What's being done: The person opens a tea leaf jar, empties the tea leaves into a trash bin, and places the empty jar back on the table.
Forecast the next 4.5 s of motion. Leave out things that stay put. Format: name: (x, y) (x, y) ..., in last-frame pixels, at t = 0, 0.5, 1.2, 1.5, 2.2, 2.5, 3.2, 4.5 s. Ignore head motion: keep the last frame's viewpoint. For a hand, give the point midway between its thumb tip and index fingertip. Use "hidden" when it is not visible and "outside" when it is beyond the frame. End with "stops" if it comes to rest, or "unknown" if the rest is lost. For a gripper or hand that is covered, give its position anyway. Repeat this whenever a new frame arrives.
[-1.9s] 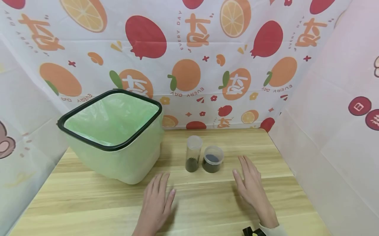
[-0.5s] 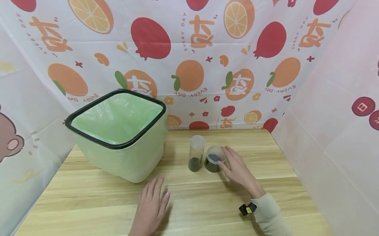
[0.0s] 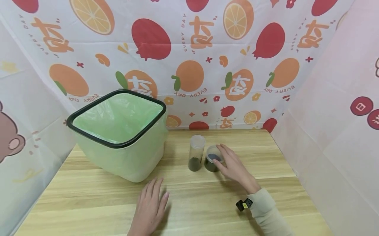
wide clear plastic tea jar: (214, 161) (214, 161) (214, 160) (216, 160) (222, 162) (222, 162) (223, 160) (221, 166)
round clear plastic jar lid: (215, 154) (215, 154) (215, 154) (218, 154) (225, 155) (226, 155) (230, 154) (232, 163)
right hand: (206, 153) (202, 155) (202, 154) (205, 154) (211, 154) (213, 154) (216, 153) (220, 160)

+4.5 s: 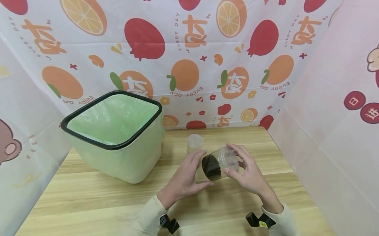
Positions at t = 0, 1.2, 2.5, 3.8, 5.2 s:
wide clear plastic tea jar: (218, 165) (210, 171) (209, 177) (206, 180) (205, 181)
round clear plastic jar lid: (229, 161) (220, 168) (219, 173) (214, 177) (214, 179)
left hand: (200, 168) (201, 171) (200, 176) (197, 179) (195, 181)
right hand: (216, 158) (207, 166) (202, 168) (198, 179) (202, 167)

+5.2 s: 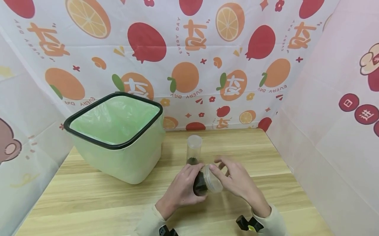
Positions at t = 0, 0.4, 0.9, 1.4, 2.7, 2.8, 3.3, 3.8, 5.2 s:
wide clear plastic tea jar: (205, 180) (205, 180) (205, 180) (203, 178) (192, 173) (191, 174) (189, 180) (182, 182) (166, 180)
round clear plastic jar lid: (213, 178) (214, 179) (213, 177) (212, 176) (225, 170) (227, 171) (236, 174) (240, 175) (240, 176)
left hand: (195, 180) (196, 180) (196, 179) (193, 178) (182, 173) (181, 174) (180, 180) (172, 181) (156, 179)
right hand: (202, 166) (203, 172) (200, 173) (202, 175) (216, 170) (217, 171) (223, 175) (228, 174) (228, 177)

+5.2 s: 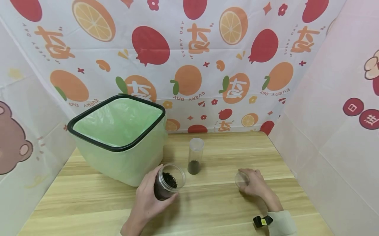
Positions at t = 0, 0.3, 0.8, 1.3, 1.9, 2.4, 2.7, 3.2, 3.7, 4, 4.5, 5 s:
wide clear plastic tea jar: (168, 182) (164, 182) (159, 182) (148, 182) (129, 183) (99, 172) (87, 163) (75, 147) (77, 138) (80, 134) (82, 131) (88, 128)
left hand: (158, 181) (155, 181) (149, 181) (136, 185) (116, 186) (88, 175) (76, 166) (65, 150) (63, 143) (67, 140) (68, 135) (70, 132)
right hand: (230, 180) (228, 178) (226, 174) (223, 168) (218, 166) (210, 161) (204, 159) (195, 151) (186, 146) (185, 143) stops

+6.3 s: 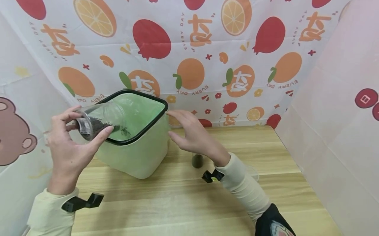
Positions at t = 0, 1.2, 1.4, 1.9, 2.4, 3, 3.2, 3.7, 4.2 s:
wide clear plastic tea jar: (99, 121) (101, 121) (100, 122) (99, 122) (101, 122) (104, 120) (104, 120) (105, 119) (107, 116)
left hand: (84, 123) (89, 119) (88, 119) (88, 118) (93, 117) (71, 120) (65, 126) (62, 139) (66, 145)
right hand: (156, 123) (104, 115) (101, 119) (96, 118) (94, 120) (95, 122) (94, 122) (94, 122) (98, 116)

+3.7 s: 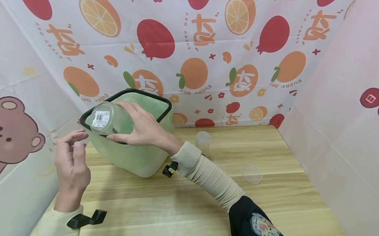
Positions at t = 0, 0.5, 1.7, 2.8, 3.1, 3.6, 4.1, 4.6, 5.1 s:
wide clear plastic tea jar: (110, 119) (112, 115) (113, 116) (114, 118) (114, 117) (111, 119) (111, 115) (117, 110) (118, 111)
left hand: (68, 138) (72, 144) (72, 149) (73, 149) (73, 150) (72, 151) (73, 150) (76, 148) (75, 143)
right hand: (100, 121) (103, 115) (105, 116) (105, 119) (105, 118) (103, 119) (104, 116) (110, 111) (110, 112)

